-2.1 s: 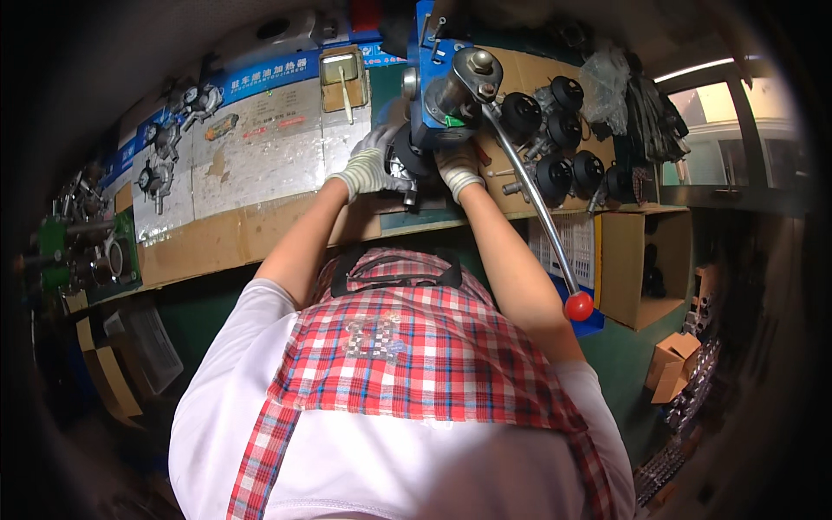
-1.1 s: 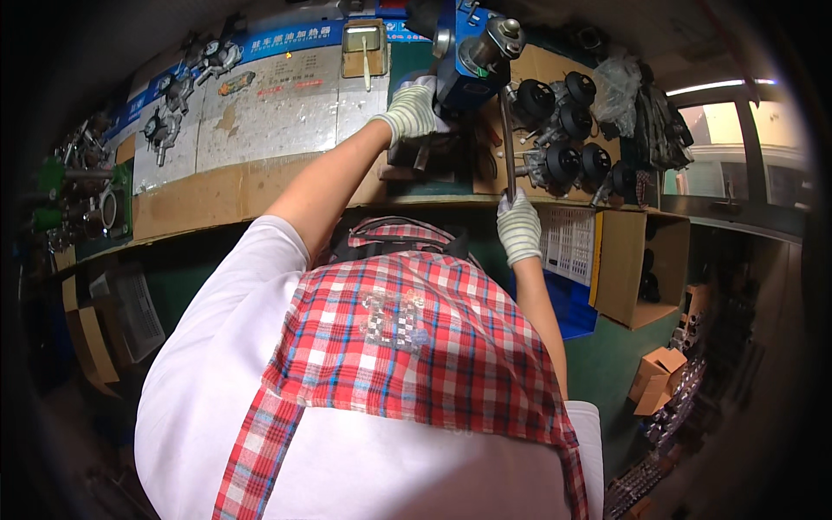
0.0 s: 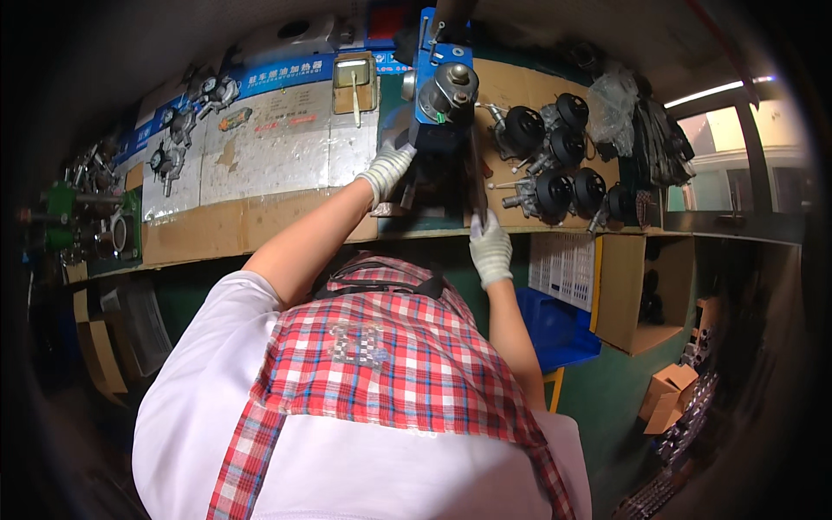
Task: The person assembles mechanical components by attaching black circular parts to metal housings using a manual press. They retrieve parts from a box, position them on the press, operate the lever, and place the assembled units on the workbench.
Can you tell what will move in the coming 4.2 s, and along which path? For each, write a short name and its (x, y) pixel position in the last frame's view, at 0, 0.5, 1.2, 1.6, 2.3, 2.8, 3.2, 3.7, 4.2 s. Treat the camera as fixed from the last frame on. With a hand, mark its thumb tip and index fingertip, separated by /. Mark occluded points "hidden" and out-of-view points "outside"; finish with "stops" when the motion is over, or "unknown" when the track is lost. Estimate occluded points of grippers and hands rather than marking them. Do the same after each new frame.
press lever with red knob: (477, 188) (527, 207) stops
metal housing with black fan: (422, 153) (399, 161) (304, 150) (281, 153) (280, 158) (289, 161) (293, 163) (301, 200) (349, 226)
left hand: (415, 137)/(400, 133) (386, 145)/(380, 146) (257, 141)/(287, 157) (263, 149)/(288, 131) (287, 154)/(305, 134) (294, 156)/(311, 131) (296, 161)/(319, 142) (309, 199)/(309, 193) (357, 205)/(368, 220)
right hand: (473, 216)/(484, 208) (534, 218)/(486, 207) (322, 196)/(330, 150) (303, 195)/(297, 154) (289, 225)/(282, 161) (314, 194)/(361, 137) (301, 210)/(354, 152) (337, 243)/(368, 221) (343, 257)/(387, 209)

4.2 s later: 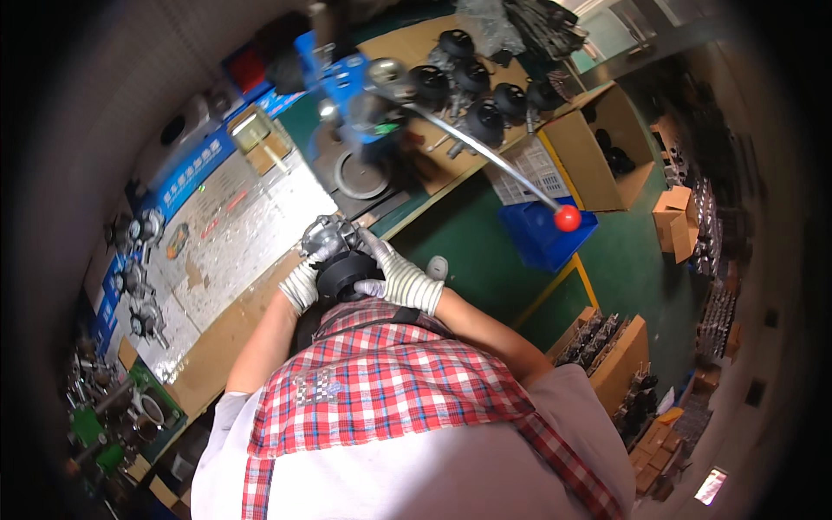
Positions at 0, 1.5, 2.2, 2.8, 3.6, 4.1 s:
metal housing with black fan: (341, 263) (457, 155) (472, 107) (484, 82) (614, 301) hidden
metal housing with black fan: (482, 123) (482, 123) (485, 127) (475, 119) (628, 298) (621, 394)
metal housing with black fan: (510, 103) (549, 133) (590, 242) (527, 391) (530, 418) (558, 453)
metal housing with black fan: (543, 94) (542, 98) (586, 210) (557, 381) (556, 427) (580, 456)
left hand: (335, 240)/(350, 246) (462, 151)/(444, 148) (516, 117)/(493, 107) (506, 116)/(489, 98) (624, 304)/(630, 297) (617, 394)/(621, 390)
right hand: (356, 290)/(362, 227) (543, 123)/(539, 104) (583, 236)/(580, 229) (535, 385)/(542, 385) (540, 419)/(538, 433) (568, 451)/(567, 455)

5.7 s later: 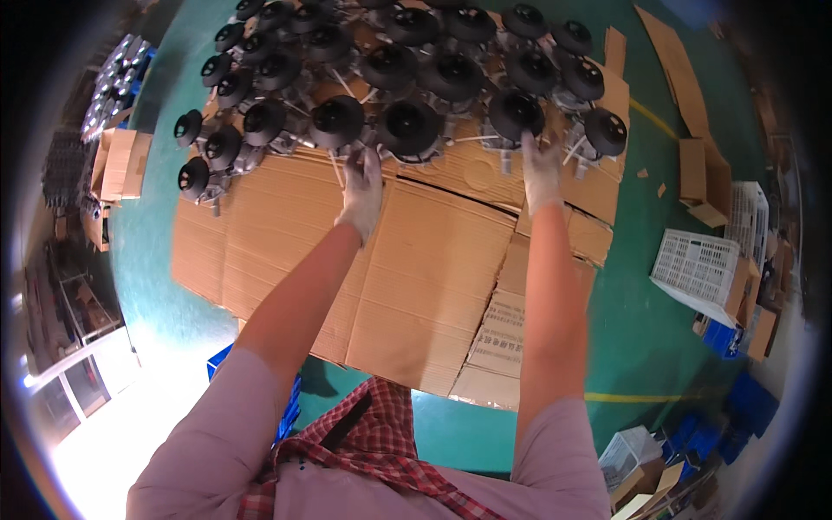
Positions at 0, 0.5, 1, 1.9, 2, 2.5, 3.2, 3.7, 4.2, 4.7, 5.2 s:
metal housing with black fan: hidden hidden outside outside outside outside outside outside outside (342, 518) (328, 477)
metal housing with black fan: hidden hidden outside outside outside outside outside outside outside (441, 514) (561, 330)
metal housing with black fan: hidden hidden outside outside outside outside outside outside outside (445, 452) (577, 248)
left hand: (374, 170)/(358, 163) (263, 431)/(257, 425) outside outside outside outside outside outside outside (339, 517)/(337, 513) (321, 479)/(318, 469)
right hand: (523, 135)/(542, 134) (383, 353)/(383, 342) (230, 468)/(223, 458) outside outside outside outside outside outside/(274, 510) (451, 468)/(459, 441) (570, 282)/(584, 246)

